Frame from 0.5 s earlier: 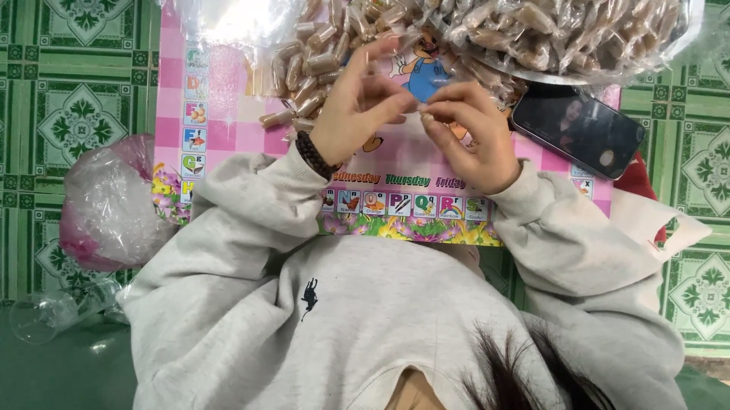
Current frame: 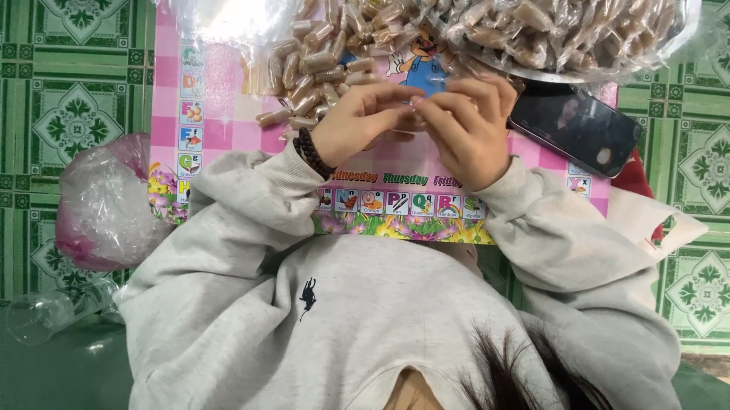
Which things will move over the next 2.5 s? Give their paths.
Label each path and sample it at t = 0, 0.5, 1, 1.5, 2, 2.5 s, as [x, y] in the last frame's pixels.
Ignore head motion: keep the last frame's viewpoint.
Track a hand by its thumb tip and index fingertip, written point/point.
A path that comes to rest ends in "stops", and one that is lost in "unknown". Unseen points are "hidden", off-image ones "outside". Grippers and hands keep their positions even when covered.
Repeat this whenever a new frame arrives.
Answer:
left hand: [411, 112]/[426, 95] [410, 116]/[422, 75] [410, 117]/[418, 68] [407, 108]/[405, 63] [408, 111]/[409, 66] [409, 111]/[410, 67]
right hand: [419, 111]/[417, 98] [478, 93]/[480, 67] [444, 107]/[440, 105] [472, 84]/[444, 86] [456, 95]/[440, 105] [457, 93]/[445, 100]

